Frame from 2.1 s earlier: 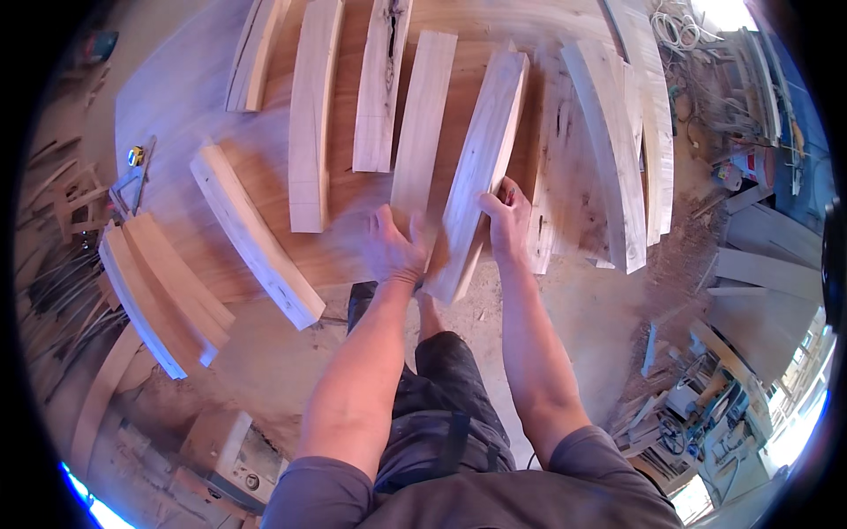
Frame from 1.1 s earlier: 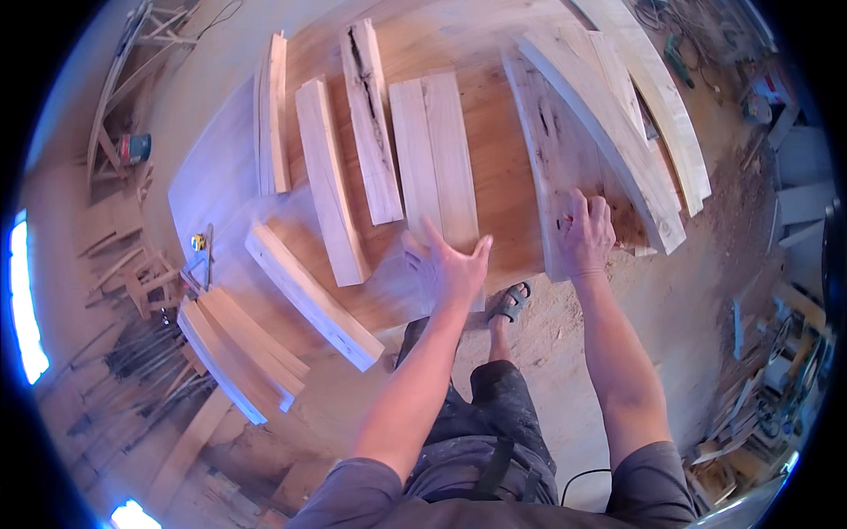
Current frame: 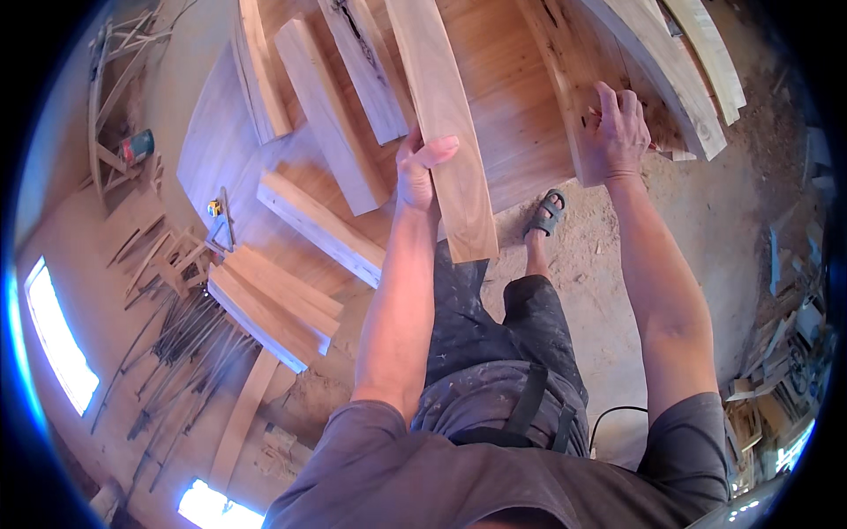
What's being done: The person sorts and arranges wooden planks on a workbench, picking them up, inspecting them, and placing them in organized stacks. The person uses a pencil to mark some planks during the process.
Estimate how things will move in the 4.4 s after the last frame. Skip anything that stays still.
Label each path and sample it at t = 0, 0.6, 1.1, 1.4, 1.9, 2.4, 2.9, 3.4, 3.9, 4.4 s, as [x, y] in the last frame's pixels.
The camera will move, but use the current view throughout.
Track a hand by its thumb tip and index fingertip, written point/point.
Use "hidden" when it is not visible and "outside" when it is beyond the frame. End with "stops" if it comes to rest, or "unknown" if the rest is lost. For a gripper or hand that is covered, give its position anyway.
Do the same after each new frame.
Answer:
smooth curved wooden plank: [446, 119] [474, 95] [471, 101] [466, 96] [466, 96] [475, 99] [473, 93] [479, 36] [494, 45] [494, 45]
smooth curved wooden plank: [430, 93] [436, 96] [434, 99] [431, 95] [431, 95] [440, 94] [442, 95] [442, 49] [457, 54] [457, 54]
wooden plank with a thin crack: [257, 63] [257, 63] [257, 63] [257, 63] [257, 63] [257, 63] [257, 63] [257, 63] [259, 62] [264, 93]
red pencil: hidden hidden [530, 95] [476, 84] [504, 66] [570, 17] [582, 35] [586, 34] [589, 40] [591, 38]
left hand: [452, 144]/[450, 119] [490, 166]/[433, 130] [493, 167]/[439, 137] [495, 165]/[441, 134] [496, 164]/[440, 132] [503, 166]/[446, 134] [506, 166]/[452, 134] [494, 79]/[438, 52] [297, 122]/[265, 122] [310, 153]/[285, 156]
right hand: [598, 111]/[597, 85] [598, 117]/[599, 89] [559, 63]/[538, 73] [478, 78]/[471, 85] [492, 65]/[489, 64] [567, 47]/[547, 30] [575, 77]/[555, 55] [579, 79]/[559, 58] stops

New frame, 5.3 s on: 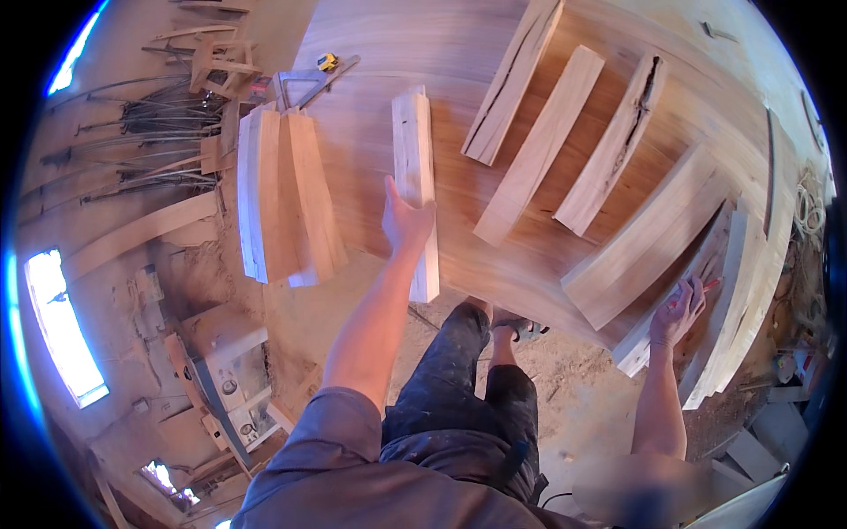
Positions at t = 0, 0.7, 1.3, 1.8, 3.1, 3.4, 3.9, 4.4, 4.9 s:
wooden plank with a thin crack: [513, 77] [513, 77] [513, 77] [503, 93] [512, 116] stops
pale wooden plank with small knots: [414, 185] [404, 157] [406, 152] [404, 150] [400, 177] [397, 192] [382, 177] [381, 170] [390, 134]
red pencil: [704, 288] [633, 201] [534, 122] [526, 158] hidden hidden [370, 233] [373, 238] [441, 202]
left hand: [433, 203]/[387, 180] [418, 172]/[383, 154] [421, 178]/[386, 159] [425, 178]/[391, 157] [322, 213]/[310, 187] [321, 207]/[313, 184] [318, 209]/[316, 190] stops
right hand: [676, 299]/[683, 281] [692, 294]/[693, 277] [492, 126]/[530, 105] [473, 171]/[511, 141] [409, 259]/[418, 232] [411, 253]/[418, 232] [422, 257]/[392, 220] [416, 261]/[393, 226] [391, 213]/[415, 198]

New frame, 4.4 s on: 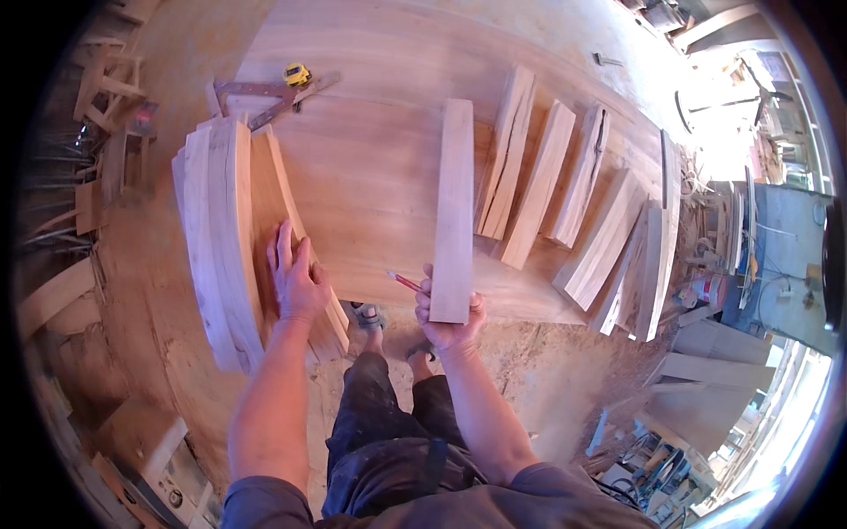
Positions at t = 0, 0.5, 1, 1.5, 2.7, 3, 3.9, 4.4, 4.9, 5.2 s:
wooden plank with a thin crack: [506, 152] [506, 152] [506, 141] [491, 172] [477, 188] [460, 182] [462, 211] [466, 212] stops
pale wooden plank with small knots: [454, 209] [405, 168] stops
red pencil: [409, 283] [450, 236] [528, 209] [518, 230] [505, 286] [500, 278] [488, 300] hidden hidden hidden
right hand: [476, 295]/[428, 267] [393, 255]/[416, 235] [482, 209]/[517, 190] [477, 236]/[497, 212] [451, 279]/[477, 268] [440, 276]/[475, 251] [450, 311]/[470, 286] [455, 316]/[459, 285] [454, 316]/[458, 288] [465, 312]/[467, 290]

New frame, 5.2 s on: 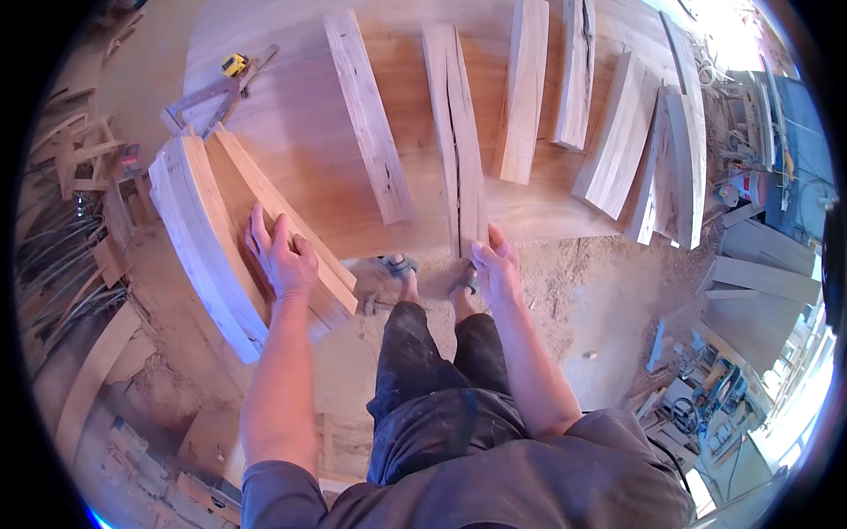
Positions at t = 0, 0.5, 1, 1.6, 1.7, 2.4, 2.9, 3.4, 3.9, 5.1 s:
wooden plank with a thin crack: [457, 136] [468, 140] [488, 133] [506, 132] [508, 131] [507, 129] [504, 168] [486, 215] [482, 205] [507, 293]
red pencil: hidden hidden [469, 248] [493, 245] [493, 244] [487, 243] [481, 279] [478, 317] [498, 327] [537, 361]
left hand: [292, 235]/[284, 215] [294, 234]/[284, 213] [294, 233]/[285, 210] [290, 236]/[283, 215] [290, 237]/[283, 215] [291, 236]/[284, 215] [291, 232]/[283, 211] [419, 225]/[415, 187] [491, 303]/[490, 283] [534, 324]/[502, 273]
right hand: [475, 243]/[475, 217] [495, 238]/[482, 223] [517, 231]/[484, 219] [548, 232]/[501, 215] [548, 232]/[501, 215] [548, 227]/[492, 216] [535, 256]/[481, 247] [522, 290]/[477, 283] [520, 290]/[487, 285] [565, 318]/[538, 336]

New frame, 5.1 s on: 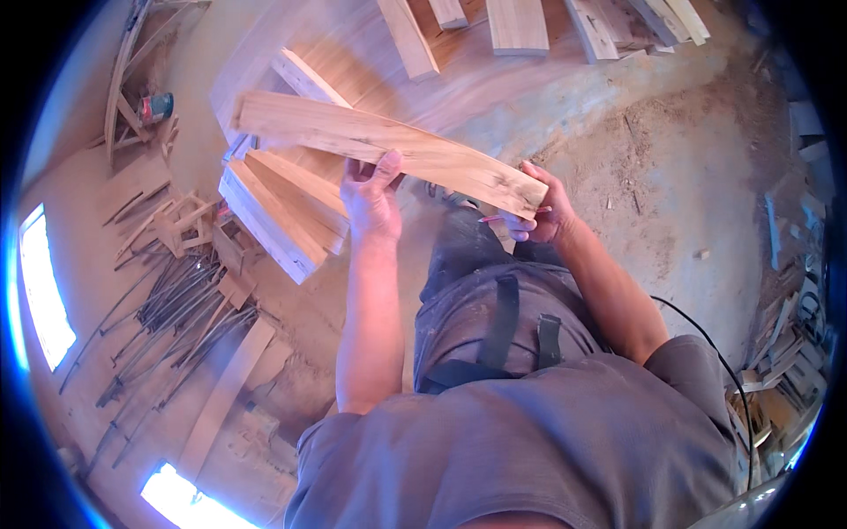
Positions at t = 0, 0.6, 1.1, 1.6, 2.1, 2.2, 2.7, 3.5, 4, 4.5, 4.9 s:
wooden plank with a thin crack: [390, 145] [398, 171] [434, 160] [466, 50] outside outside outside outside outside stops
wooden plank with a wide dark split: [447, 12] [447, 12] [447, 12] [447, 12] [447, 12] outside outside outside [316, 24] [312, 34] [330, 37]
red pencil: [513, 216] [523, 195] [531, 176] [551, 87] [577, 15] [577, 16] [576, 16] [581, 14] [584, 15] stops
left hand: [398, 153]/[371, 133] [351, 176]/[367, 151] [400, 151]/[425, 139] [427, 57]/[437, 62] [475, 17]/[427, 7] [477, 19]/[428, 5] [443, 13]/[438, 18] [365, 41]/[392, 27] [339, 67]/[358, 65] [343, 74]/[357, 80] [346, 77]/[368, 65]
right hand: [527, 160]/[497, 186] [529, 168]/[509, 181] [533, 226]/[510, 201] [522, 126]/[524, 99] [536, 35]/[555, 9] [536, 36]/[557, 10] [539, 36]/[557, 9] [544, 34]/[562, 8] [545, 34]/[567, 9] stops

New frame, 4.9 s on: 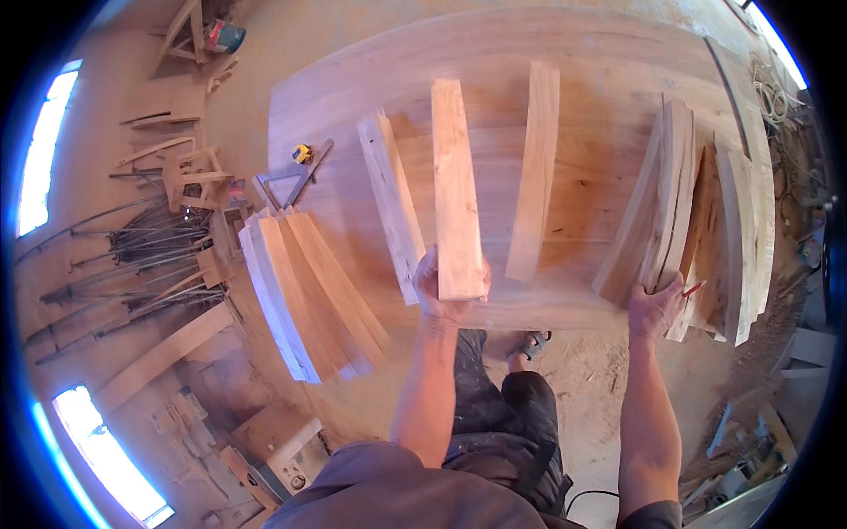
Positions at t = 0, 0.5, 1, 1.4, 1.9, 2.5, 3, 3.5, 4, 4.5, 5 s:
wooden plank with a wide dark split: [455, 188] [471, 174] [474, 181] stops
left hand: [447, 253]/[474, 243] [491, 262]/[445, 237] [495, 239]/[457, 223] [492, 237]/[463, 222] [485, 227]/[471, 230] [477, 209]/[465, 208] [478, 206]/[461, 217] [482, 206]/[467, 212] [477, 204]/[460, 218] [479, 210]/[465, 217] [480, 216]/[461, 207]

